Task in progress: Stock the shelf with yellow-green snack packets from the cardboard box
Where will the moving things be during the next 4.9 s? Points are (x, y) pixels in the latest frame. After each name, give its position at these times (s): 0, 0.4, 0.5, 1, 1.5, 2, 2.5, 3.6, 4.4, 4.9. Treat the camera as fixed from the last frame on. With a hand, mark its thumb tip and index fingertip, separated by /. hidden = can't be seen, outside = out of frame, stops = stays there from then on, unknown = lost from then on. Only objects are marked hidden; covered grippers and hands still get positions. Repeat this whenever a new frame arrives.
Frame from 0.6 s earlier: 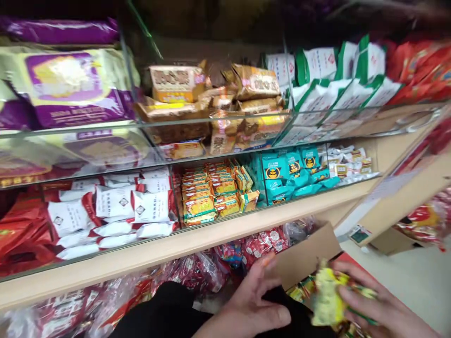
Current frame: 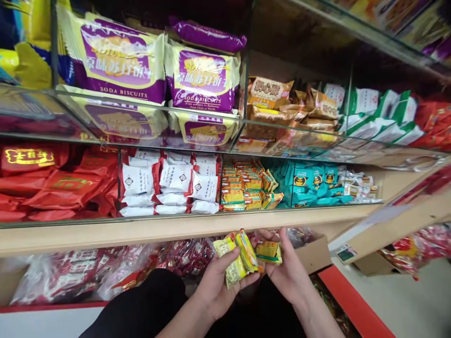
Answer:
yellow-green snack packet: (268, 252) (277, 254) (275, 254) (261, 241) (263, 193) (255, 200) (257, 199) hidden hidden hidden
yellow-green snack packet: (247, 252) (265, 281) (266, 286) (257, 267) (257, 269) (259, 271) (255, 252) (265, 245) (272, 239) (254, 186)
yellow-green snack packet: (230, 261) (242, 276) (245, 278) (236, 259) (236, 262) (238, 263) (231, 253) (236, 252) (240, 253) (244, 261)
left hand: (242, 249)/(245, 243) (257, 273)/(264, 267) (260, 277)/(265, 267) (255, 260)/(256, 251) (255, 266)/(255, 243) (254, 266)/(253, 242) (249, 250)/(242, 232) (254, 249)/(251, 245) (262, 258)/(253, 250) (252, 256)/(249, 252)
right hand: (282, 229)/(263, 232) (283, 270)/(277, 222) (278, 274)/(273, 225) (268, 253)/(263, 236) (268, 198)/(262, 191) (262, 203)/(254, 198) (265, 227)/(262, 216) (274, 254)/(264, 238) (283, 231)/(269, 217) (261, 183)/(258, 180)

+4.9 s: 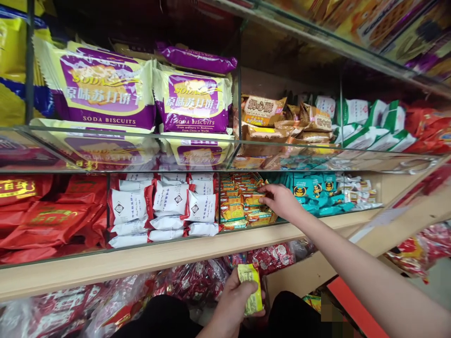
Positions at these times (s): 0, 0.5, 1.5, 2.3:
yellow-green snack packet: (250, 287) (254, 276) (265, 277) (255, 201)
left hand: (259, 282)/(255, 276) (256, 273)/(253, 258) (269, 285)/(252, 250) (270, 301)/(264, 278)
right hand: (261, 196)/(257, 193) (261, 196)/(258, 198) (282, 274)/(278, 258) (265, 202)/(260, 196)

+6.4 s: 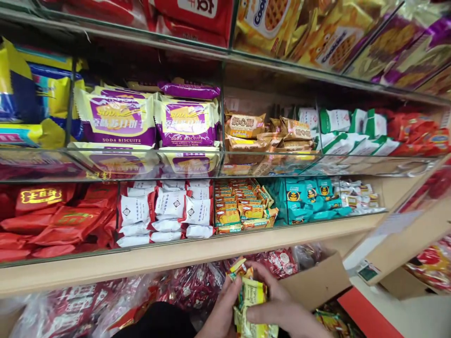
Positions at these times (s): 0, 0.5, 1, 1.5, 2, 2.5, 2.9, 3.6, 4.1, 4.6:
bunch of yellow-green snack packets: (251, 302) (247, 298) (251, 300) (256, 307) (256, 308) (255, 310) (257, 306) (261, 304) (261, 304) (259, 299)
yellow-green snack packet: hidden hidden (259, 277) (261, 275) (263, 278) (262, 285) (277, 250) (248, 211) (238, 191) hidden
left hand: (242, 276)/(251, 268) (246, 279)/(238, 267) (249, 280)/(242, 270) (246, 282)/(252, 274) (263, 300)/(247, 273) (264, 308)/(253, 274) (258, 302)/(253, 275) (262, 312)/(261, 276) (264, 314)/(263, 277) (262, 310)/(263, 280)
right hand: (250, 316)/(245, 264) (252, 275)/(249, 279) (259, 276)/(260, 264) (262, 267)/(267, 263) (275, 261)/(276, 264) (274, 300)/(262, 266) (282, 240)/(280, 247) (250, 212)/(254, 210) (244, 186)/(242, 182) (224, 171)/(224, 164)

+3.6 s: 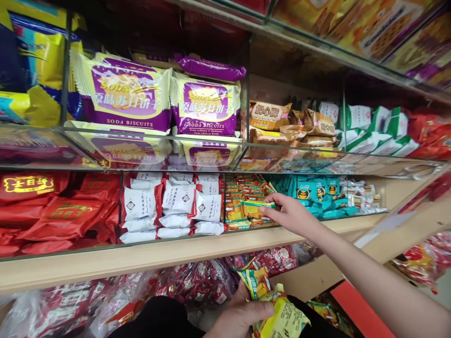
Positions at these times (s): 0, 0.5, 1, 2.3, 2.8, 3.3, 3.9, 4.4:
bunch of yellow-green snack packets: (273, 302) (273, 302) (272, 298) (269, 294) (266, 292) (256, 282) (253, 283) (261, 288)
yellow-green snack packet: (258, 207) (247, 186) hidden hidden hidden hidden hidden hidden
yellow-green snack packet: hidden hidden hidden hidden hidden (279, 302) (274, 300) (297, 303)
left hand: (277, 312)/(271, 274) (278, 313)/(273, 275) (277, 310)/(274, 278) (273, 302)/(267, 266) (270, 293)/(259, 261) (269, 282)/(253, 265) (269, 285)/(254, 267) (288, 311)/(261, 277)
right hand: (262, 209)/(264, 207) (253, 181)/(252, 177) (230, 165)/(230, 158) (234, 160)/(235, 154) (241, 168)/(239, 161) (283, 294)/(279, 280) outside/(275, 335) (296, 291)/(298, 284)

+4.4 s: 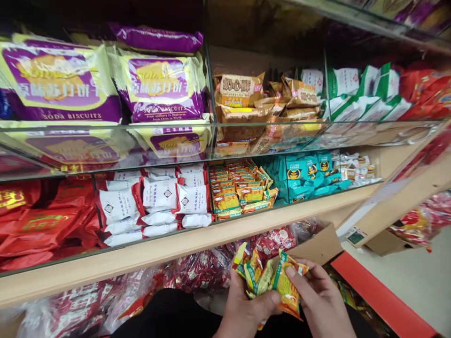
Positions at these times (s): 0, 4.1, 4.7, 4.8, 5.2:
bunch of yellow-green snack packets: (254, 272) (259, 276) (259, 287) (260, 287) (256, 278)
yellow-green snack packet: hidden hidden (261, 269) (262, 269) (274, 251)
left hand: (278, 291)/(254, 262) (267, 302)/(261, 257) (267, 297)/(259, 268) (266, 296)/(258, 267) (263, 281)/(259, 262)

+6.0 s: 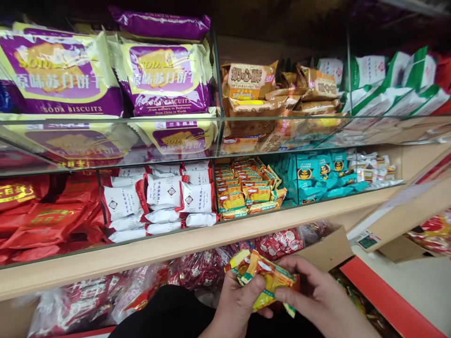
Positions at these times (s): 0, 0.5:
right hand: (280, 289)/(275, 273) (229, 158)/(230, 140)

